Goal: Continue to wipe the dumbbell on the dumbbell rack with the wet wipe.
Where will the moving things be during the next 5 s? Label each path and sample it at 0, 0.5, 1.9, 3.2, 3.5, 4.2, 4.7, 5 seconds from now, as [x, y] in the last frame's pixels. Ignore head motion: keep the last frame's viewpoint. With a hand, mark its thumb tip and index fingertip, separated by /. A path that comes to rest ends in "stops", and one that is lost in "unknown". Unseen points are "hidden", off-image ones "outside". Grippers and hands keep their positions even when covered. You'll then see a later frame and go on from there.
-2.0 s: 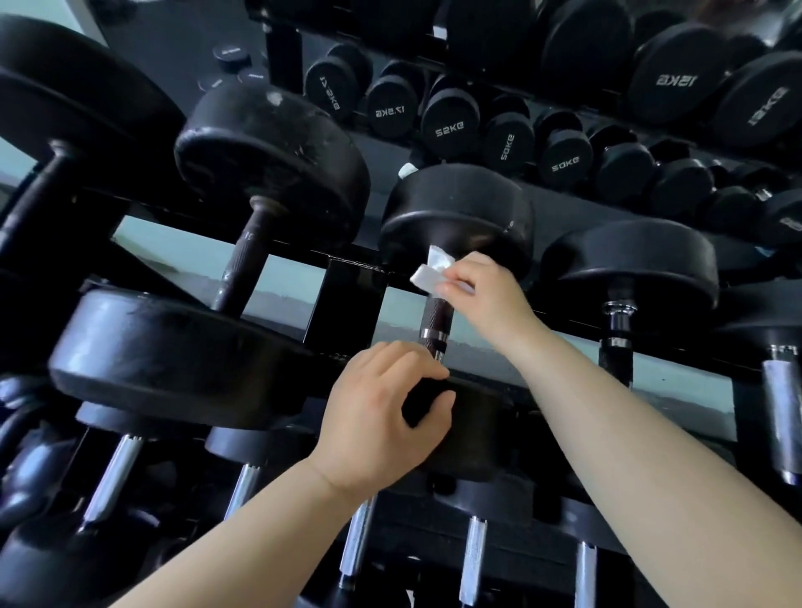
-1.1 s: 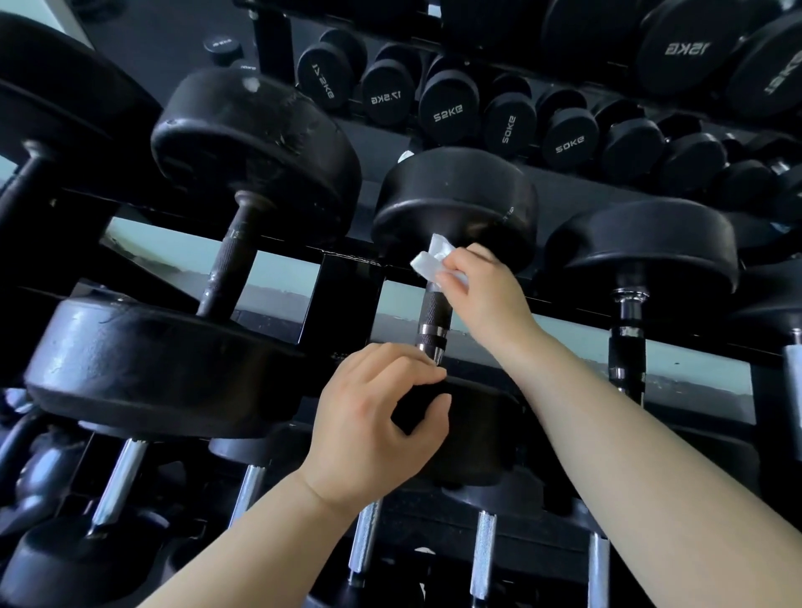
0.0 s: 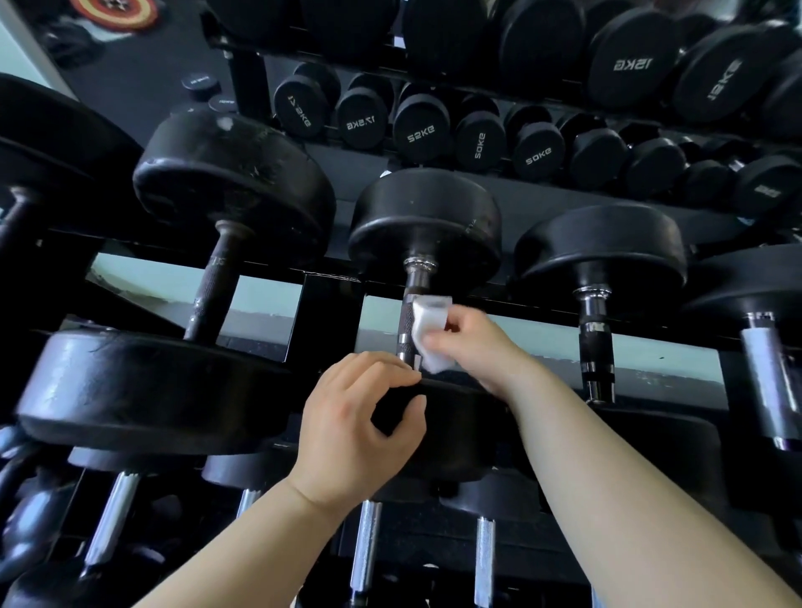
white wet wipe: [431, 328] [426, 350] [396, 317] [413, 289] [412, 278] [396, 332] [389, 355] [390, 352]
left hand: [416, 389]/[418, 371] [418, 388]/[417, 370] [382, 289]/[374, 300] [414, 301]/[410, 303] [408, 284]/[409, 299] [385, 322]/[405, 325] [381, 340]/[402, 342] [387, 334]/[407, 334]
right hand: [420, 340]/[408, 325] [427, 371]/[422, 370] [432, 319]/[425, 308] [456, 339]/[437, 344] stops

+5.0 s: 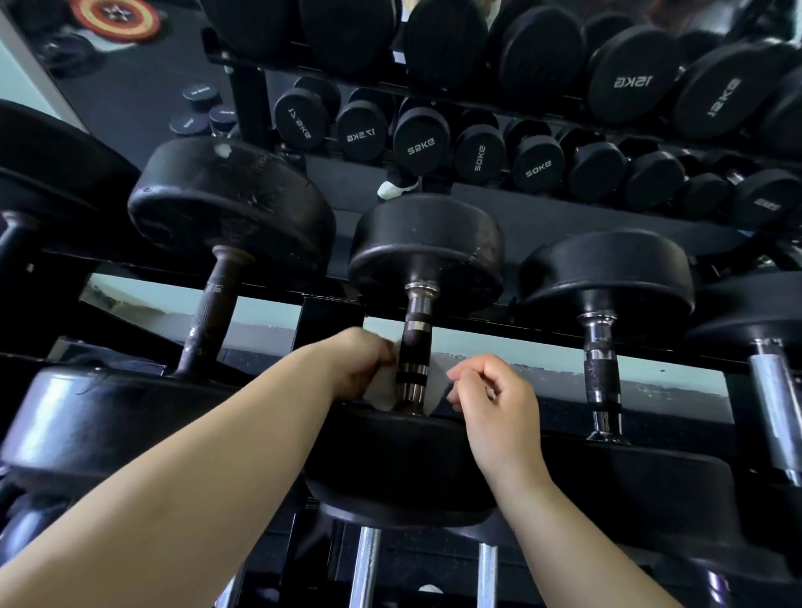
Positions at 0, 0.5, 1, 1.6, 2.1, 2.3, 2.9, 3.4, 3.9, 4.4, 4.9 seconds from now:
white wet wipe: [391, 380] [387, 367] [356, 338] [248, 295] [183, 333] [206, 269] [187, 297] [169, 336] [170, 336] [226, 294] [217, 321]
left hand: [387, 360]/[408, 362] [374, 377]/[399, 360] [351, 359]/[365, 304] [85, 390]/[113, 359] [94, 394]/[85, 364] [95, 392]/[90, 362] [91, 390]/[86, 363] [88, 390]/[86, 362] [94, 399]/[99, 370] [108, 340]/[83, 344] [83, 337]/[96, 346]
right hand: [460, 374]/[443, 382] [457, 372]/[442, 386] [434, 349]/[420, 358] [266, 281]/[243, 287] [177, 351]/[179, 346] [203, 280]/[212, 284] [194, 306]/[208, 319] [174, 351]/[179, 360] [176, 351]/[174, 360] [224, 295]/[223, 299] [215, 314]/[204, 319]

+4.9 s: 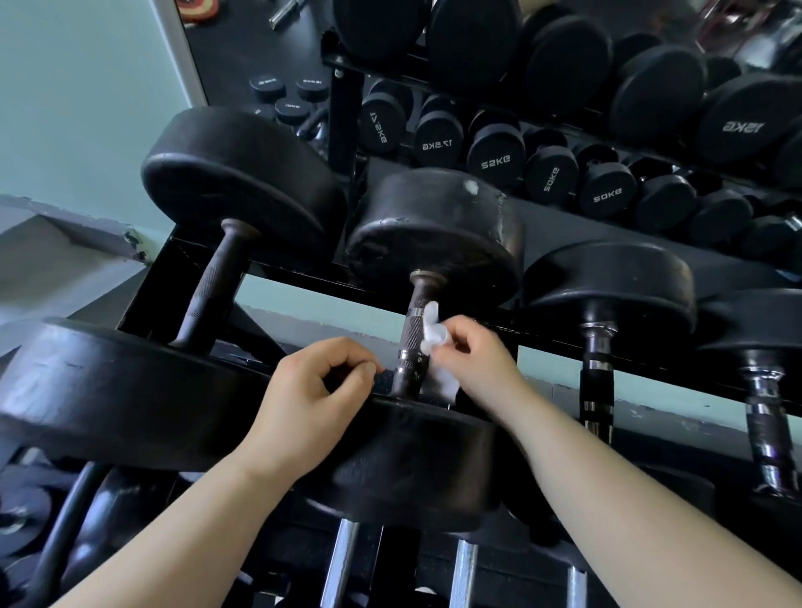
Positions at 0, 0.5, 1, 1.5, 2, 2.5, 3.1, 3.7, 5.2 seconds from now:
white wet wipe: [436, 349] [426, 366] [437, 354] [434, 342] [403, 298] [400, 319] [387, 347] [398, 314] [386, 359]
left hand: [372, 365]/[385, 376] [370, 366]/[385, 380] [377, 360]/[387, 378] [433, 339]/[422, 310] [405, 299]/[404, 304] [408, 333]/[405, 333] [394, 347]/[386, 346] [396, 324]/[414, 314] [375, 361]/[385, 362]
right hand: [426, 341]/[431, 347] [422, 380]/[421, 377] [430, 356]/[428, 358] [435, 323]/[428, 314] [460, 343]/[447, 339] [460, 350]/[440, 358] [459, 348]/[438, 352] [460, 350]/[441, 357] [464, 350]/[447, 361]

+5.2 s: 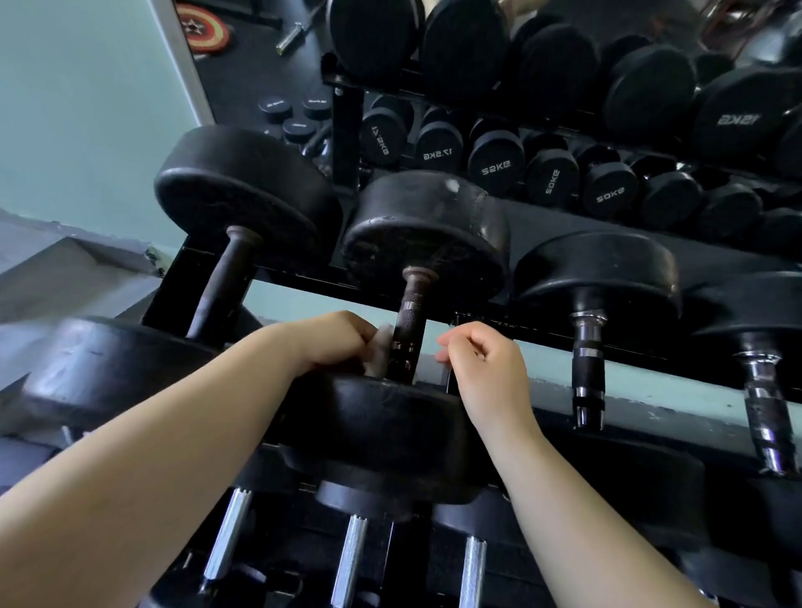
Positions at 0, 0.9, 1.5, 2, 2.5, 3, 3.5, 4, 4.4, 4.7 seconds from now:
white wet wipe: [380, 350] [280, 311] [221, 258] [221, 236] [210, 242] [190, 269] [190, 309] [242, 276] [235, 279] [243, 286]
left hand: [370, 352]/[378, 351] [86, 304]/[108, 302] [96, 314]/[127, 316] [91, 309]/[127, 312] [87, 309]/[127, 312] [85, 311]/[122, 314] [84, 311]/[123, 316] stops
right hand: [450, 336]/[432, 345] [280, 296]/[263, 279] [238, 260]/[233, 246] [223, 245]/[231, 251] [209, 244]/[228, 260] [195, 282]/[214, 295] [206, 324]/[204, 319] [241, 281]/[222, 276] [237, 276]/[231, 276] [233, 281]/[236, 290]

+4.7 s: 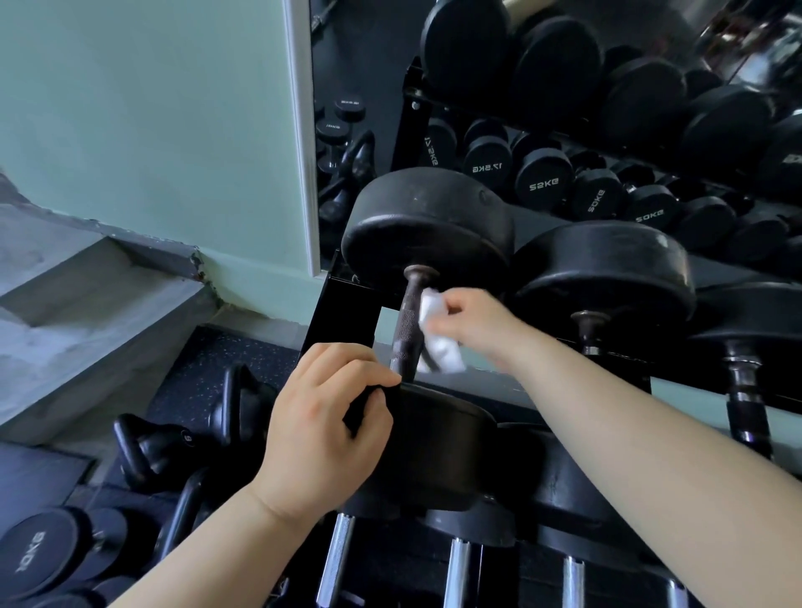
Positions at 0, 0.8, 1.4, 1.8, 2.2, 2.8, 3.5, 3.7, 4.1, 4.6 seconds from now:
white wet wipe: [437, 331] [421, 360] [436, 341] [385, 326] [372, 321] [397, 296] [394, 316] [390, 330] [390, 319] [377, 343]
left hand: [368, 377]/[385, 376] [367, 379]/[386, 374] [387, 337]/[392, 312] [368, 322]/[384, 311] [379, 314]/[374, 314] [408, 310]/[393, 312] [410, 320]/[402, 319] [404, 330]/[390, 330] [399, 314]/[415, 306] [383, 341]/[394, 337]
right hand: [426, 325]/[431, 335] [417, 361]/[431, 361] [424, 343]/[410, 341] [403, 312]/[388, 303] [438, 324]/[424, 338] [438, 334]/[422, 348] [435, 336]/[423, 351] [436, 337]/[422, 352] [443, 339]/[425, 345] [442, 339]/[423, 345]

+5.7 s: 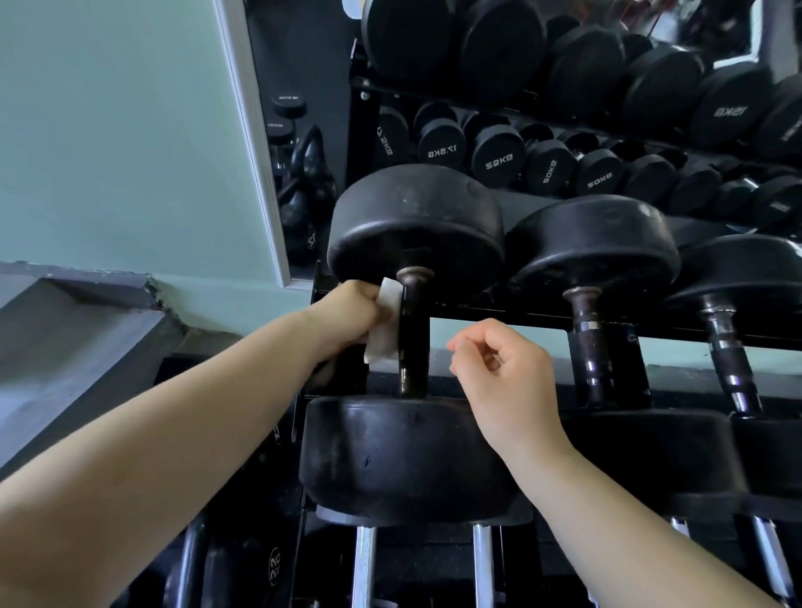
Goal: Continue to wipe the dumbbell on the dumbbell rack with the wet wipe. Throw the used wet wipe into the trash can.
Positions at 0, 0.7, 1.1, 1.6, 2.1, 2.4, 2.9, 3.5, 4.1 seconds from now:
white wet wipe: [385, 321] [379, 382] outside outside outside outside outside outside outside
left hand: [378, 315]/[393, 322] [351, 381]/[388, 332] outside outside outside outside outside outside outside
right hand: [453, 344]/[442, 360] [458, 321]/[421, 351] outside outside outside outside outside outside outside

